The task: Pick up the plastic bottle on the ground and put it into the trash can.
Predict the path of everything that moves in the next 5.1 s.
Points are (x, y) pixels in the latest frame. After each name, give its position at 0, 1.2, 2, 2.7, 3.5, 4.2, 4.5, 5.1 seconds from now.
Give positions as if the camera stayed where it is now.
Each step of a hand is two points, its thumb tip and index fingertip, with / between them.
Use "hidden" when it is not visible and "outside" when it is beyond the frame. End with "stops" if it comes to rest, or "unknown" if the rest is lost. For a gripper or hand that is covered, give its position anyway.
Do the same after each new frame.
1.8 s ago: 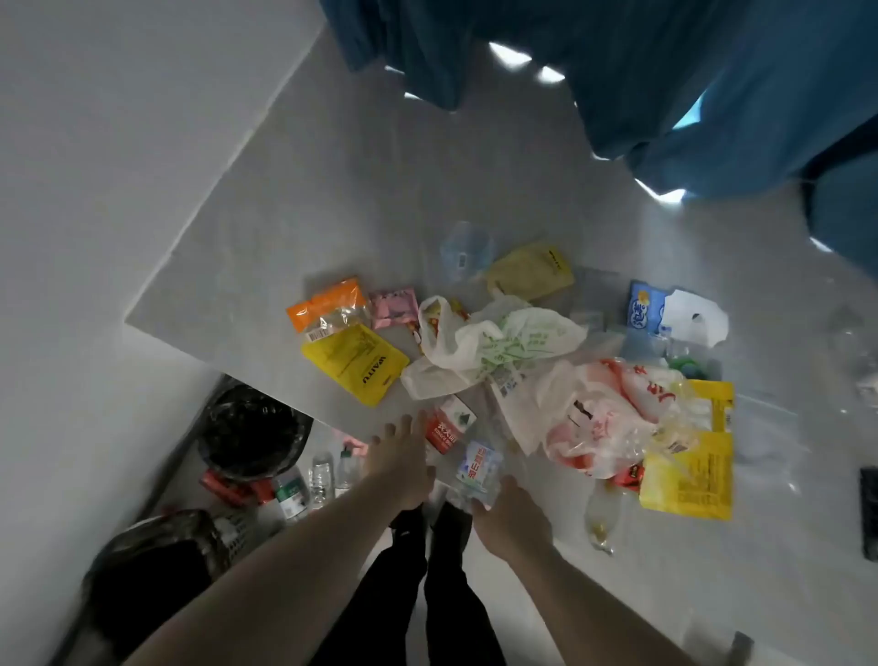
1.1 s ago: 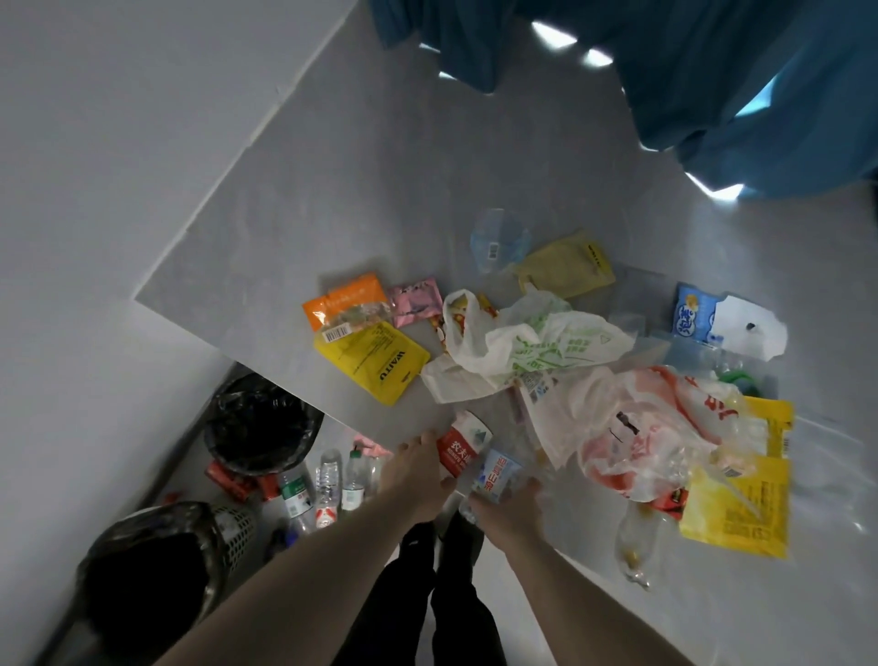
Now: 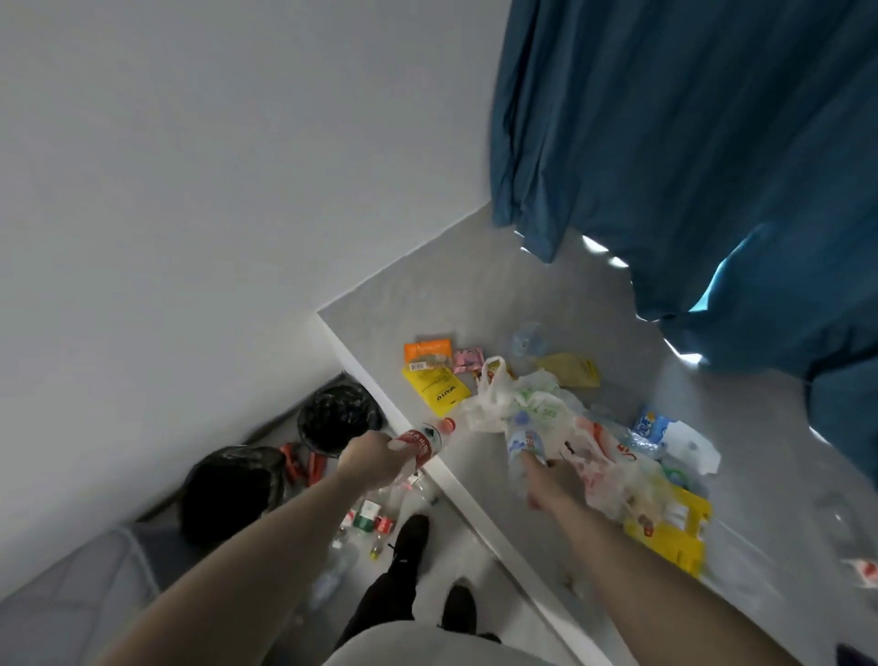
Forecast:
red-capped water bottle with red and white label: (418, 445) (229, 622) (166, 609) (106, 551) (119, 507) (175, 479) (179, 476) (193, 462)
blue-capped water bottle with blue label: (524, 449) (354, 591) (274, 539) (201, 488) (207, 465) (236, 462) (242, 456) (247, 444)
left hand: (412, 447)/(395, 462) (220, 653)/(218, 658) (164, 637)/(163, 652) (98, 569)/(105, 590) (125, 523)/(131, 537) (184, 510)/(182, 495) (191, 473)/(183, 485) (198, 470)/(183, 467)
right hand: (522, 455)/(535, 478) (348, 625)/(385, 604) (275, 567)/(307, 533) (197, 509)/(232, 487) (193, 488)/(238, 473) (239, 496)/(250, 466) (239, 483)/(252, 464) (243, 462)/(257, 445)

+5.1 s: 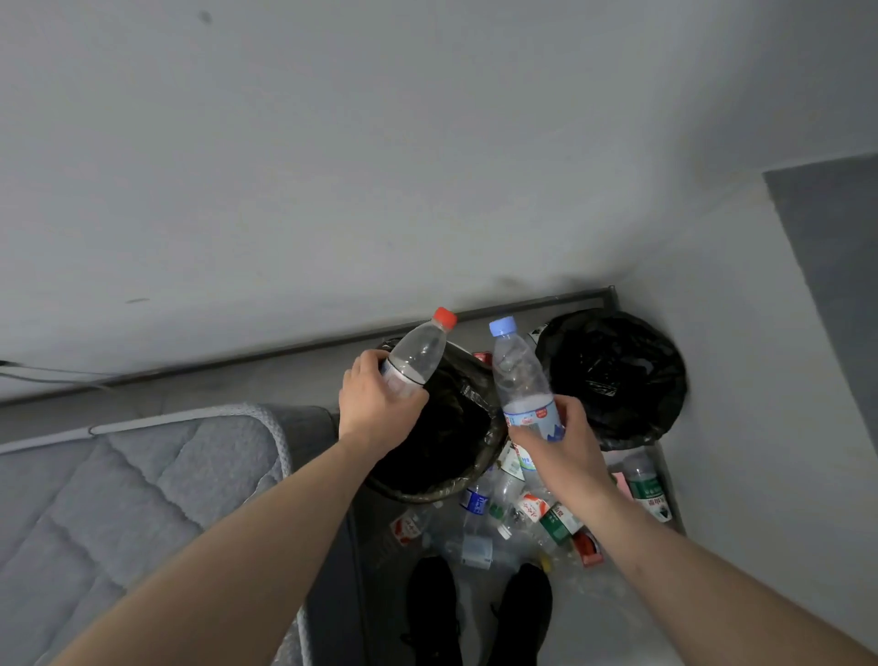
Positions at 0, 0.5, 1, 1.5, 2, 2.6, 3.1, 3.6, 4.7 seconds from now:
red-capped water bottle with red and white label: (412, 365) (414, 386) (422, 388) (418, 394) (419, 378) (415, 387) stops
blue-capped water bottle with blue label: (525, 395) (523, 409) (482, 411) (463, 446) (450, 435) (463, 438) (443, 423) (435, 407) (432, 392)
left hand: (418, 389)/(393, 362) (444, 376)/(411, 360) (436, 406)/(423, 377) (420, 412)/(416, 394) (413, 396)/(417, 378) (404, 403)/(411, 381) (305, 386)/(301, 392) stops
right hand: (510, 431)/(537, 402) (501, 429)/(531, 388) (465, 431)/(490, 397) (447, 454)/(477, 424) (436, 448)/(458, 421) (453, 451)/(471, 420) (434, 428)/(454, 413) (427, 412)/(441, 399) (426, 399)/(441, 373)

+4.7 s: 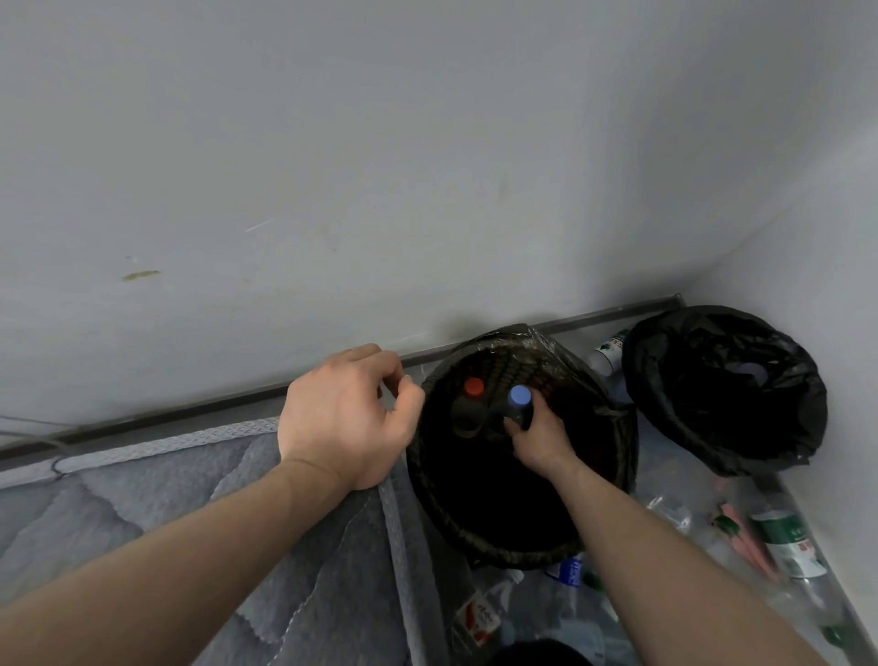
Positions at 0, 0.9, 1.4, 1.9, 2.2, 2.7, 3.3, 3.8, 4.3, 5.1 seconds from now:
blue-capped water bottle with blue label: (509, 417) (516, 436) stops
left hand: (406, 379)/(389, 397) (403, 378)/(382, 403) (404, 381)/(385, 403) (399, 385)/(388, 385) (715, 604)/(615, 456) unknown
right hand: (506, 425)/(519, 391) (529, 466)/(552, 410) (542, 476)/(559, 416) (585, 499)/(584, 424) outside unknown

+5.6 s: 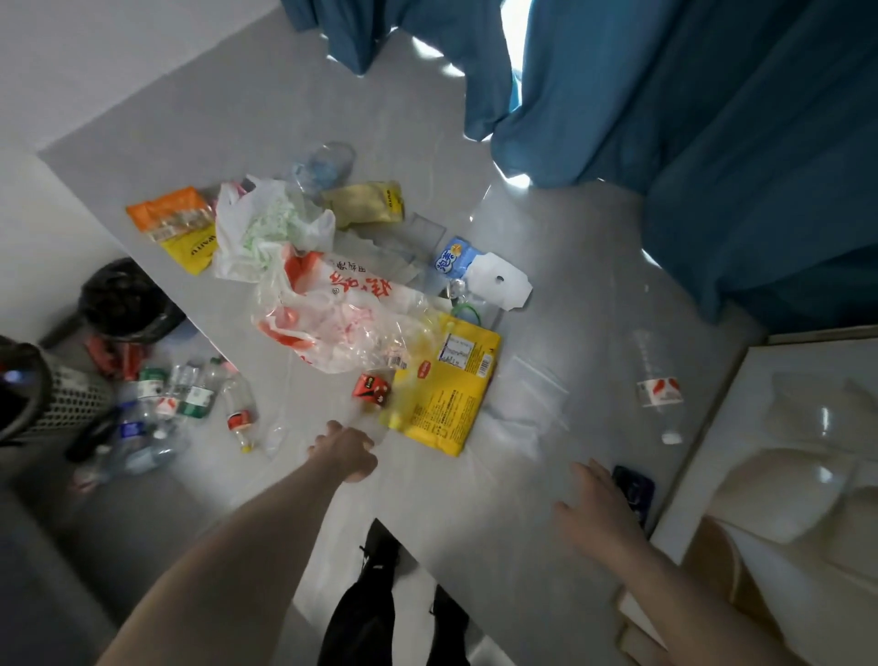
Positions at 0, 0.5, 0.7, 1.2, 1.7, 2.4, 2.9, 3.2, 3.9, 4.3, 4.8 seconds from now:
yellow-capped bottle with red label: (366, 400) (421, 430) (465, 416) (475, 413) (470, 457) (139, 650) outside outside outside outside outside
white-capped clear bottle with white and red label: (657, 384) (657, 384) (657, 384) (659, 384) (607, 435) (375, 550) outside outside outside outside outside
left hand: (366, 459)/(374, 446) (420, 506)/(435, 490) (463, 483)/(477, 470) (474, 485)/(475, 476) (499, 540)/(453, 536) outside outside outside outside outside outside
right hand: (557, 500)/(574, 464) (643, 501)/(649, 482) (663, 466)/(675, 443) (638, 455)/(641, 438) (588, 499)/(597, 472) (358, 631)/(357, 599) outside outside outside outside outside

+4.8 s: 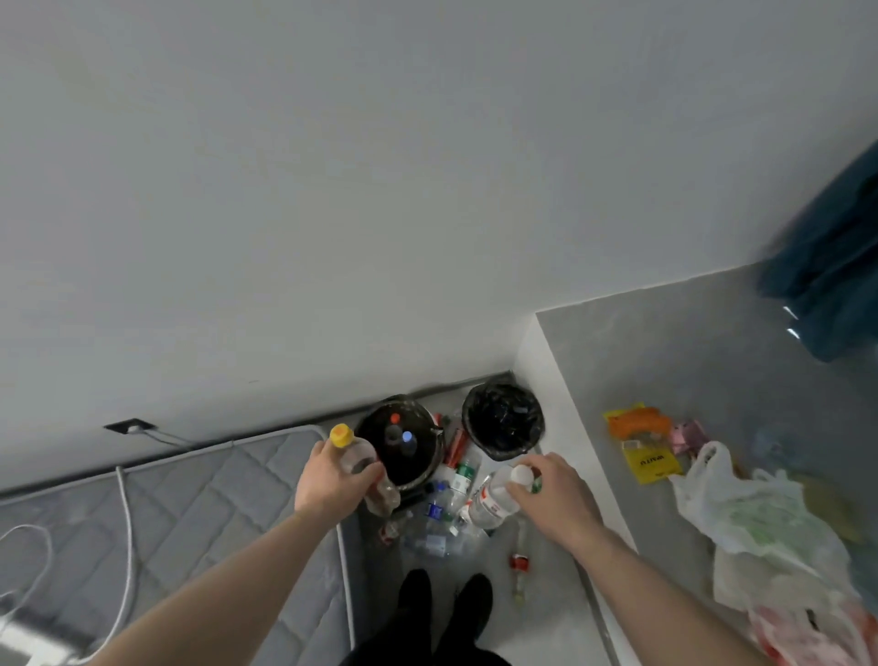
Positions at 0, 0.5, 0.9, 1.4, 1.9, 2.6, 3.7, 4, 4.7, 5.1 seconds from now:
yellow-capped bottle with red label: (364, 468) (381, 428) (381, 418) (380, 429) (382, 426) (389, 423) (399, 416) stops
white-capped clear bottle with white and red label: (494, 503) (476, 451) (445, 438) (412, 449) (398, 443) (399, 453) (401, 452) (382, 442) (372, 431) (373, 429)
left hand: (381, 468)/(358, 454) (391, 420)/(377, 409) (388, 411)/(379, 407) (383, 431)/(378, 422) (375, 428)/(381, 422) (382, 425)/(387, 423) (365, 413)/(375, 401) (357, 423)/(354, 414) (357, 424)/(356, 419) (359, 422)/(361, 404)
right hand: (508, 483)/(515, 471) (482, 444)/(490, 440) (452, 430)/(460, 429) (425, 446)/(429, 448) (411, 439)/(414, 438) (404, 447)/(409, 445) (405, 447)/(409, 443) (389, 435)/(391, 433) (377, 430)/(374, 420) (382, 434)/(388, 418)

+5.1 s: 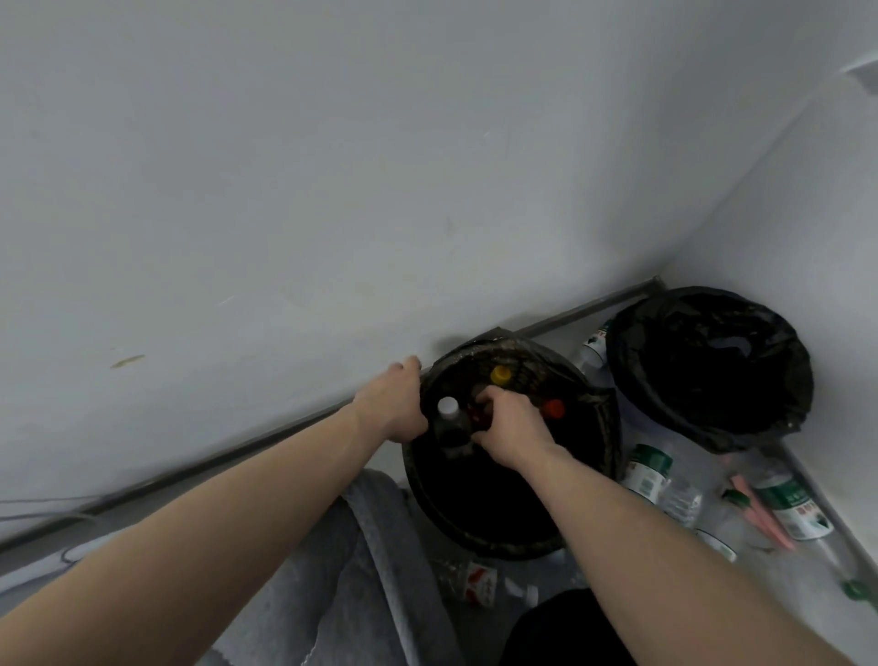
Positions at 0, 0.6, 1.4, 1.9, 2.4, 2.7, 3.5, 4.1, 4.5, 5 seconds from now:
blue-capped water bottle with blue label: (538, 454) (530, 451) (540, 437) (540, 439) (538, 443) (541, 447) (537, 449) (532, 446) (535, 447) (565, 471)
white-capped clear bottle with white and red label: (451, 428) (464, 440) (471, 436) (472, 430) (474, 422) (472, 422) (472, 423) (471, 426) (472, 425) (494, 427)
left hand: (421, 420)/(414, 378) (457, 406)/(472, 395) (462, 428)/(457, 423) (474, 418)/(471, 397) (467, 398)/(481, 389) (459, 409)/(465, 403) (461, 414)/(469, 401) (464, 418)/(471, 402) (462, 419)/(473, 402) (502, 447)/(509, 412)
right hand: (476, 438)/(478, 400) (551, 472)/(537, 447) (563, 433)/(537, 415) (562, 432)/(539, 409) (557, 430)/(537, 419) (567, 432)/(549, 419) (562, 438)/(546, 422) (555, 437)/(538, 421) (559, 439)/(540, 422) (658, 485)/(640, 449)

